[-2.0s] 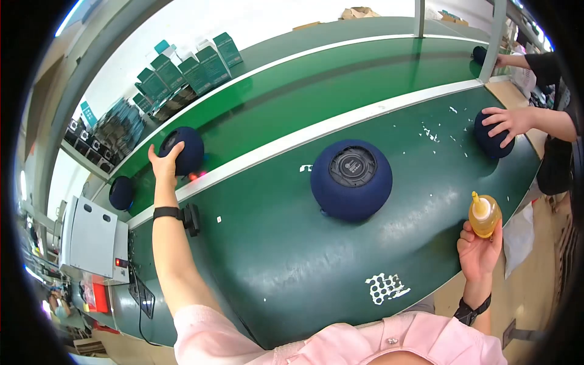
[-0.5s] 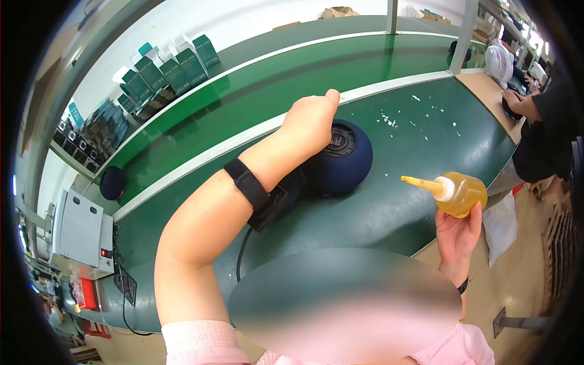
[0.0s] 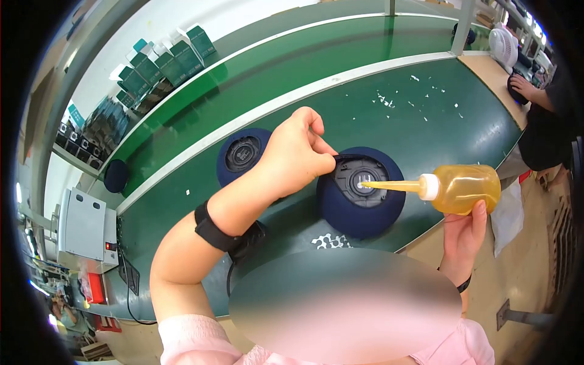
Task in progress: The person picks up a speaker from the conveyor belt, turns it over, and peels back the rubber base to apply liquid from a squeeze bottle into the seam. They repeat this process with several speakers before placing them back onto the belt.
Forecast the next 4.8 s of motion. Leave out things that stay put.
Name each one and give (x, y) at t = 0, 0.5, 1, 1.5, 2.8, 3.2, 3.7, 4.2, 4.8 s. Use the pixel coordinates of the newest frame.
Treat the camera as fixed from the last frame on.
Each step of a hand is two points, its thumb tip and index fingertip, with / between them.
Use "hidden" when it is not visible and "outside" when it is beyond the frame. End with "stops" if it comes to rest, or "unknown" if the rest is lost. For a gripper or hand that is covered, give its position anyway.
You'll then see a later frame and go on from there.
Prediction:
squeeze bottle of amber glue: (461, 189) (443, 196) (410, 261) (449, 223) (433, 247) (424, 256) (412, 262) (417, 267) (444, 251)
navy round speaker: (360, 193) (364, 199) (366, 199) (366, 198) (361, 201) (364, 203) (377, 199) stops
left hand: (324, 160)/(319, 134) (328, 165)/(321, 142) (328, 164)/(320, 142) (329, 165)/(322, 146) (359, 159)/(375, 140) (348, 154)/(347, 130) (346, 169)/(339, 144) stops
right hand: (483, 204)/(474, 175) (457, 219)/(485, 172) (423, 260)/(488, 208) (443, 254)/(500, 204) (443, 284)/(484, 217) (474, 281)/(462, 218) (470, 275)/(435, 235) (480, 287)/(440, 242) (422, 272)/(495, 250)

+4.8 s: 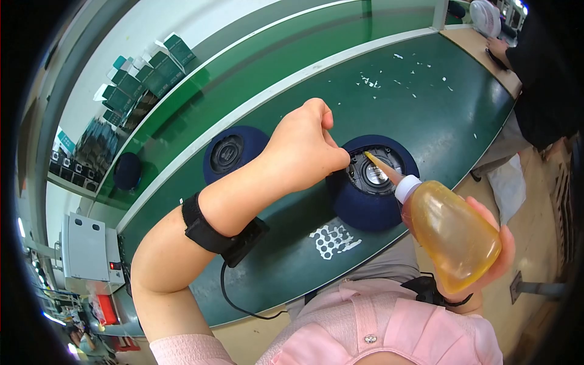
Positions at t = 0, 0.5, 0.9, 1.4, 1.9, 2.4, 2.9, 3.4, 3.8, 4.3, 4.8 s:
squeeze bottle of amber glue: (449, 232) (450, 227) (452, 227) (465, 221) (467, 227) (450, 241) (437, 239) (449, 233) (462, 228) (461, 237) (448, 238)
navy round speaker: (373, 182) (373, 182) (372, 181) (373, 181) (374, 183) (381, 183) (383, 181) stops
left hand: (332, 154)/(321, 128) (331, 154)/(319, 130) (330, 153)/(319, 131) (348, 117)/(340, 102) (383, 137)/(393, 124) (371, 131)/(376, 103) (366, 131)/(365, 104) (365, 133)/(364, 107) (368, 133)/(367, 108) (399, 137)/(416, 127) (369, 134)/(366, 109)
right hand: (428, 257)/(506, 225) (436, 269)/(499, 217) (428, 264)/(503, 211) (448, 260)/(517, 205) (444, 259)/(517, 214) (500, 251)/(502, 207) (485, 255)/(451, 204) (481, 258)/(481, 199) (444, 252)/(514, 227) (477, 265)/(502, 200) (501, 254)/(471, 205)

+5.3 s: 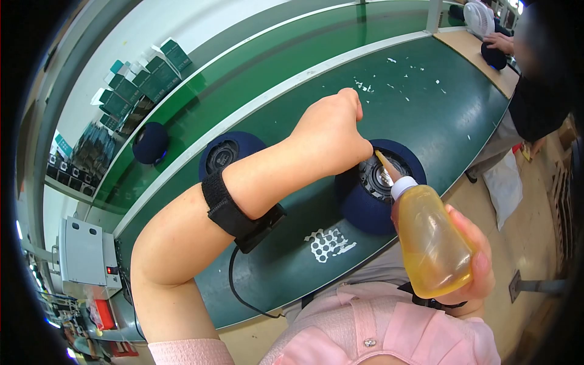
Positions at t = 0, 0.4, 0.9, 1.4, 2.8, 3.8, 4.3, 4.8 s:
squeeze bottle of amber glue: (431, 237) (427, 240) (443, 246) (472, 211) (497, 178) (449, 149) (440, 153) (443, 163)
navy round speaker: (380, 186) (380, 186) (381, 186) (380, 186) (428, 89) (431, 76) stops
navy round speaker: (151, 142) (151, 142) (151, 142) (151, 142) (151, 142) (174, 115) (159, 153) (160, 214)
left hand: (355, 142)/(347, 117) (353, 143)/(345, 119) (353, 144)/(345, 120) (353, 145)/(345, 122) (428, 105)/(398, 84) (164, 109)/(166, 115) (140, 154)/(149, 157) (146, 199)/(131, 187)
right hand: (490, 256)/(442, 212) (462, 268)/(445, 208) (488, 260)/(465, 216) (466, 235)/(516, 201) (497, 185)/(475, 175) (451, 156)/(419, 149) (449, 152)/(418, 151) (455, 163)/(421, 160)

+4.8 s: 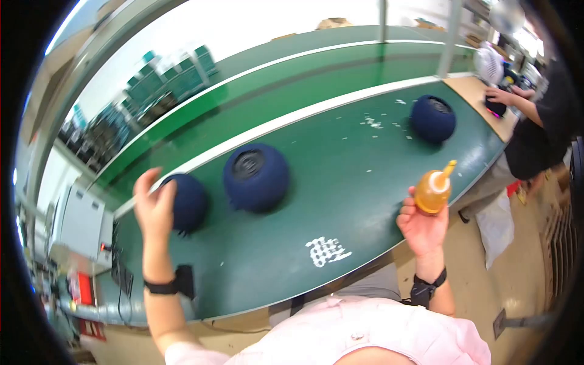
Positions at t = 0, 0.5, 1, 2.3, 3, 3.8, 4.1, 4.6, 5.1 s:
squeeze bottle of amber glue: (433, 192) (439, 207) (440, 214) (389, 246) (411, 227) (404, 241) (397, 246) (398, 248) (390, 250)
navy round speaker: (256, 177) (254, 178) (320, 206) (350, 205) (349, 205) (349, 206) (350, 206) (350, 210) (355, 208)
left hand: (169, 183)/(157, 169) (241, 151)/(253, 140) (293, 168)/(293, 149) (316, 179)/(307, 165) (322, 185)/(313, 164) (366, 167)/(375, 163) (365, 171)/(378, 167) (351, 166)/(363, 144) (334, 175)/(328, 154)
right hand: (443, 193)/(414, 188) (449, 208)/(421, 204) (460, 214)/(436, 200) (391, 273)/(421, 223) (396, 255)/(458, 208) (393, 260)/(450, 237) (388, 265)/(439, 251) (387, 267)/(443, 248) (425, 263)/(415, 228)

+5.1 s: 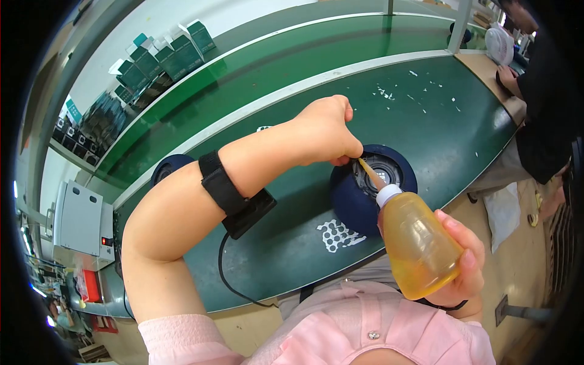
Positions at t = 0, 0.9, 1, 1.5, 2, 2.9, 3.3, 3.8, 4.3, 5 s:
squeeze bottle of amber glue: (417, 242) (421, 248) (428, 247) (441, 239) (438, 242) (438, 224) (434, 223) (434, 228) (443, 225) (433, 236)
left hand: (350, 151)/(342, 126) (349, 152)/(343, 126) (350, 153)/(344, 127) (356, 151)/(352, 126) (388, 155)/(406, 151) (352, 148)/(349, 122) (348, 146)/(346, 122) (348, 149)/(345, 125) (346, 130)/(345, 108) (374, 141)/(389, 121)
right hand: (454, 258)/(446, 217) (444, 274)/(448, 231) (430, 277)/(463, 235) (417, 255)/(493, 244) (419, 259)/(490, 249) (421, 245)/(494, 215) (418, 244)/(489, 218) (417, 246)/(490, 223) (425, 244)/(495, 221) (414, 256)/(489, 241)

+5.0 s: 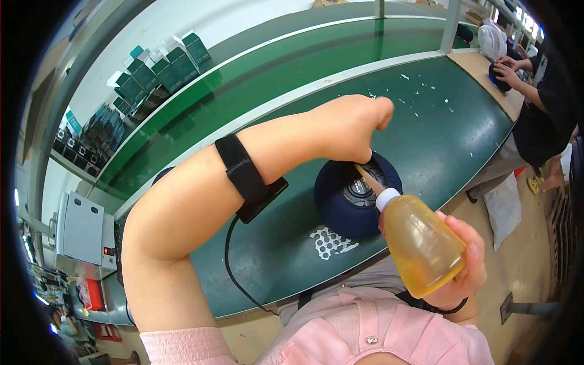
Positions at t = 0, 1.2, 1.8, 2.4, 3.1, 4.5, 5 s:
squeeze bottle of amber glue: (420, 242) (401, 233) (430, 217) (449, 181) (440, 175) (313, 297) (321, 284)
left hand: (361, 149)/(375, 128) (330, 164)/(318, 138) (327, 161)/(318, 138) (330, 162)/(320, 139) (317, 145)/(313, 119) (267, 307)/(252, 292) (274, 279)/(260, 266)
right hand: (403, 261)/(476, 246) (393, 256)/(446, 236) (422, 240)/(478, 208) (458, 192)/(475, 167) (462, 179)/(442, 167) (336, 272)/(311, 305) (344, 260)/(321, 296)

